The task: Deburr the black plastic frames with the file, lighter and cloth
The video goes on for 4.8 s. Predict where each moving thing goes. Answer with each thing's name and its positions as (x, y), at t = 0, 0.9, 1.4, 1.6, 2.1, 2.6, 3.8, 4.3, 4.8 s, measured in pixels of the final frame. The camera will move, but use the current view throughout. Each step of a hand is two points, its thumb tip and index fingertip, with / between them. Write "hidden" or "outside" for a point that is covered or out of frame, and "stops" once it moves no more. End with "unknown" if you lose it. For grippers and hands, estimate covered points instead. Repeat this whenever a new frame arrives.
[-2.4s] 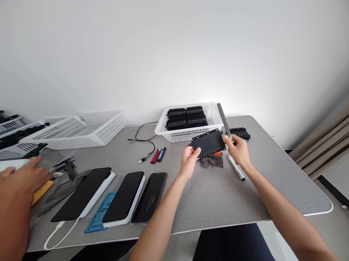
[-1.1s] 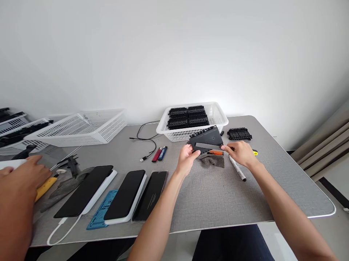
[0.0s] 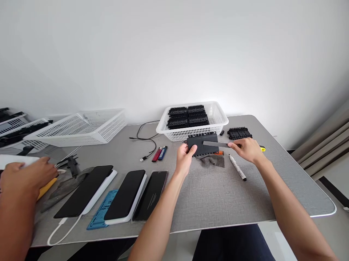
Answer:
black plastic frame: (202, 144) (201, 144) (205, 138) (214, 141) (207, 145) (202, 149) (201, 152) (200, 151) (207, 147)
metal file with yellow and black handle: (234, 146) (237, 145) (225, 145) (224, 144) (234, 141) (227, 142) (233, 148) (235, 143) (232, 142)
left hand: (198, 145)/(196, 142) (196, 145)/(193, 142) (207, 148)/(202, 143) (222, 161)/(215, 144) (202, 148)/(186, 139) (197, 147)/(193, 149) (192, 151)/(191, 151) (190, 152)/(190, 151) (201, 151)/(194, 141)
right hand: (228, 143)/(240, 152) (232, 143)/(243, 151) (216, 146)/(215, 144) (211, 154)/(210, 145) (221, 146)/(225, 151) (226, 141)/(227, 151) (226, 146)/(239, 155) (231, 141)/(242, 151) (222, 147)/(220, 139)

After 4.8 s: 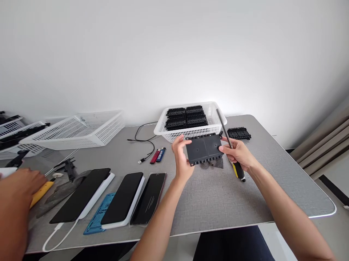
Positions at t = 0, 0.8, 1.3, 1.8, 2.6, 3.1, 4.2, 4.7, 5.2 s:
black plastic frame: (204, 149) (200, 147) (206, 151) (202, 148) (207, 150) (203, 143) (189, 147) (192, 147) (197, 145)
metal file with yellow and black handle: (230, 144) (227, 141) (232, 150) (232, 149) (227, 146) (223, 143) (222, 148) stops
left hand: (199, 153)/(191, 143) (198, 148)/(191, 144) (200, 152)/(198, 148) (197, 151)/(194, 147) (203, 153)/(198, 149) (191, 147)/(194, 138) (180, 144)/(186, 145) (183, 144)/(189, 144) (188, 142)/(197, 140)
right hand: (219, 149)/(217, 140) (228, 138)/(230, 150) (222, 147)/(236, 156) (225, 146)/(238, 155) (216, 149)/(217, 148) (214, 150)/(213, 147) (216, 147)/(216, 149) (208, 142)/(205, 140) (205, 151)/(206, 145)

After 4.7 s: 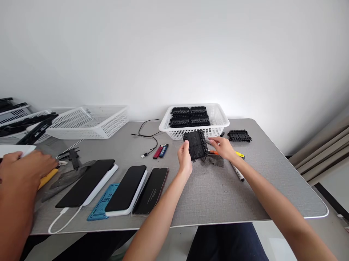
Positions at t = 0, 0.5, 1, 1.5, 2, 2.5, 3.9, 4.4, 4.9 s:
black plastic frame: (195, 144) (200, 143) (191, 141) (197, 144) (204, 150) (189, 143) (191, 143) (206, 150) (195, 145)
gray cloth: (213, 161) (213, 161) (210, 159) (220, 138) (213, 137) (206, 152) (209, 152) (213, 140) (206, 160)
left hand: (187, 141)/(192, 142) (192, 140)/(200, 138) (181, 139)/(187, 136) (188, 140)/(195, 138) (203, 146)/(204, 144) (186, 140)/(189, 138) (187, 141)/(190, 138) (208, 149)/(208, 142) (193, 143)/(195, 142)
right hand: (211, 141)/(208, 140) (207, 149)/(208, 144) (206, 161)/(204, 154) (221, 140)/(219, 138) (216, 146)/(210, 133) (208, 157)/(201, 152) (213, 154)/(205, 152) (214, 149)/(210, 140) (208, 159)/(201, 160)

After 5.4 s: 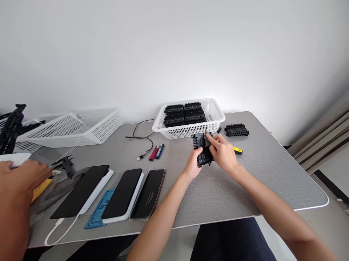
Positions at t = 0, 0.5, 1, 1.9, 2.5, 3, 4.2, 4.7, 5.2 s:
black plastic frame: (202, 149) (189, 143) (203, 150) (195, 145) (200, 147) (199, 147) (204, 152) (195, 147) (198, 149)
gray cloth: (208, 138) (201, 157) (205, 138) (203, 152) (199, 151) (208, 147) (199, 141) (193, 170) (211, 138)
left hand: (202, 147)/(205, 143) (187, 142)/(190, 141) (202, 147)/(206, 144) (188, 141)/(197, 141) (188, 141)/(203, 142) (187, 141)/(204, 140) (198, 146)/(207, 145) (187, 141)/(198, 143) (197, 143)/(195, 138)
right hand: (212, 144)/(205, 135) (204, 159)/(198, 156) (210, 146)/(203, 136) (209, 151)/(200, 152) (204, 157)/(194, 148) (214, 148)/(205, 147) (209, 151)/(198, 140) (201, 170)/(191, 171) (217, 145)/(209, 135)

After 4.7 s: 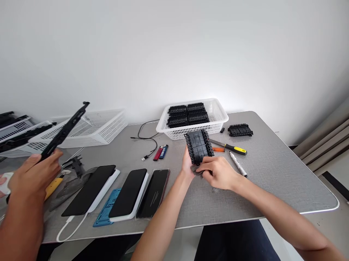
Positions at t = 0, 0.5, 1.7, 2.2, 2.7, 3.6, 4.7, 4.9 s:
black plastic frame: (199, 147) (202, 149) (189, 148) (199, 151) (195, 150) (200, 153) (208, 157) (205, 156)
gray cloth: (197, 170) (215, 138) (208, 156) (211, 142) (213, 144) (212, 139) (207, 140) (201, 148)
left hand: (191, 141)/(202, 143) (201, 144)/(199, 139) (186, 138)/(186, 139) (199, 141)/(198, 141) (194, 140)/(194, 141) (189, 140)/(191, 139) (191, 142)/(204, 141) (186, 141)/(202, 140)
right hand: (206, 170)/(195, 171) (221, 145)/(213, 135) (211, 162)/(207, 162) (217, 149)/(209, 139) (220, 148)/(210, 145) (221, 145)/(210, 140) (216, 145)/(204, 136) (208, 155)/(197, 150)

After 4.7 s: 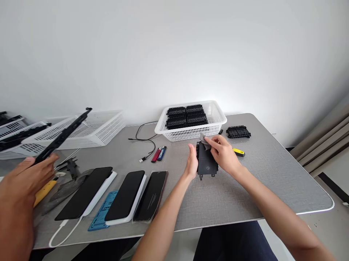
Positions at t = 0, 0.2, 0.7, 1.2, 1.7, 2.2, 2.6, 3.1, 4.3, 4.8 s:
black plastic frame: (207, 159) (204, 157) (202, 156) (203, 155) (193, 144) (211, 145) (204, 149) (201, 149) (194, 146) (187, 140)
gray cloth: (206, 141) (200, 149) (201, 149) (197, 159) (214, 146) (220, 136) (223, 133) (212, 145) (207, 152) (209, 145)
left hand: (190, 144)/(203, 142) (184, 143)/(201, 141) (180, 143)/(200, 140) (180, 142)/(201, 145) (189, 143)/(185, 144) (209, 154)/(205, 144) (207, 151)/(204, 143) (203, 149)/(200, 143) (197, 147)/(194, 141) (194, 144)/(187, 143)
right hand: (214, 147)/(203, 138) (207, 156)/(195, 151) (212, 154)/(200, 152) (203, 164)/(192, 162) (218, 150)/(210, 143) (224, 142)/(218, 137) (229, 139)/(221, 131) (216, 150)/(207, 145) (213, 156)/(203, 155) (215, 146)/(209, 142)

